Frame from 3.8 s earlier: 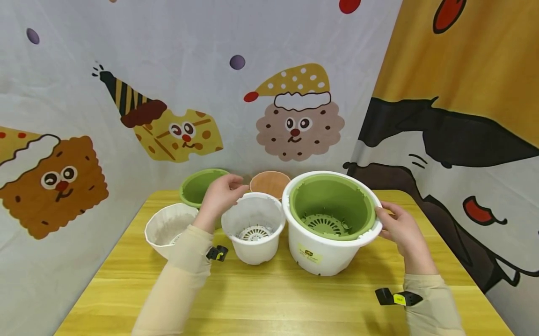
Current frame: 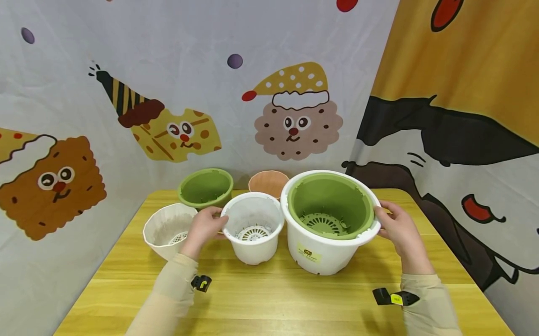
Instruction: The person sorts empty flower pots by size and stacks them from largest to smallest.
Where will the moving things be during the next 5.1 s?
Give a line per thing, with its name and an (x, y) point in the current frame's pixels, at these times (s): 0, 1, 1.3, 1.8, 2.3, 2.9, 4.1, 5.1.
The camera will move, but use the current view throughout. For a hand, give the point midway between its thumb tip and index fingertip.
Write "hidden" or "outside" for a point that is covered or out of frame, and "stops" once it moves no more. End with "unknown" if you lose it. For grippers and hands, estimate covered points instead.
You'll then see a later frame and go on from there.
small white round flower pot: (253, 228) (250, 228) (249, 228) (247, 229) (247, 229) (245, 228) (238, 227) (230, 214)
left hand: (227, 216) (223, 219) (222, 219) (221, 220) (220, 222) (217, 224) (208, 228) (196, 219)

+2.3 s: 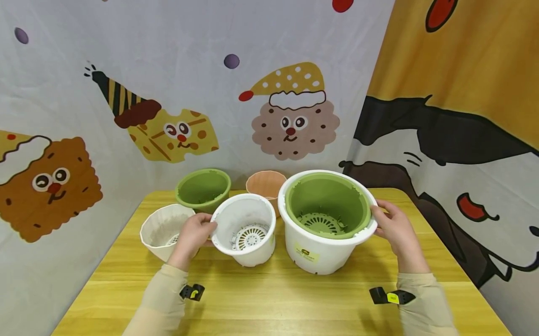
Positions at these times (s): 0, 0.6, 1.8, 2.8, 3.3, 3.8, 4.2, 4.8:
small white round flower pot: (244, 229) (243, 228) (236, 227) (227, 214) (221, 197) (222, 186) (228, 179) (250, 172)
left hand: (218, 223) (215, 224) (205, 228) (193, 220) (185, 201) (184, 190) (190, 182) (211, 172)

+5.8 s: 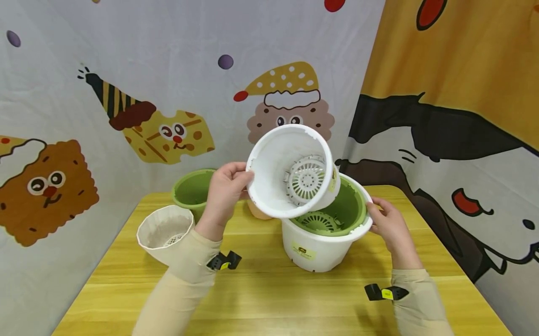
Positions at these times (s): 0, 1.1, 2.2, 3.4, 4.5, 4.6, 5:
small white round flower pot: (292, 172) (313, 182) (322, 189) (322, 196) (324, 204) stops
left hand: (255, 170) (277, 176) (288, 182) (289, 189) (294, 187) stops

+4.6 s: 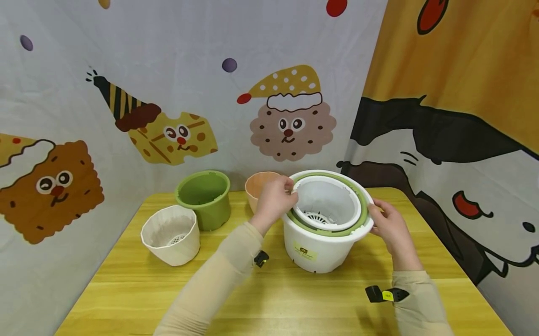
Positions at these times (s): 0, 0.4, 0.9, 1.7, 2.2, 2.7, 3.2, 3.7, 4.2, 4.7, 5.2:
left hand: (297, 189) (298, 189) (293, 188) (284, 191) (281, 191) (276, 196) (268, 201) (263, 209) (257, 214) (254, 218) (246, 218)

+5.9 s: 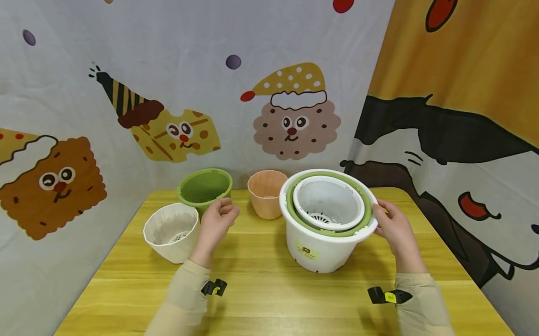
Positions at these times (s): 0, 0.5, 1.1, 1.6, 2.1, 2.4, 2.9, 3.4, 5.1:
left hand: (236, 204) (220, 183) (205, 163) (199, 160) (187, 157) (181, 159) (177, 164) (177, 171) (181, 190)

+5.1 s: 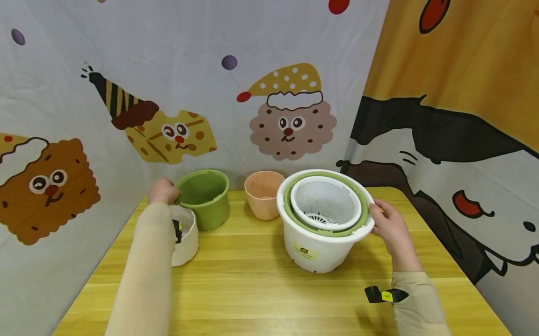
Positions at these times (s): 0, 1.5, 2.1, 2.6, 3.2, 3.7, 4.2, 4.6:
small green flower pot: (203, 199) (203, 186) (208, 181) (211, 184) (213, 189) (215, 198) (216, 202) (216, 196)
left hand: (177, 192) (175, 181) (178, 180) (179, 184) (177, 192) (179, 206) (180, 211) (180, 206)

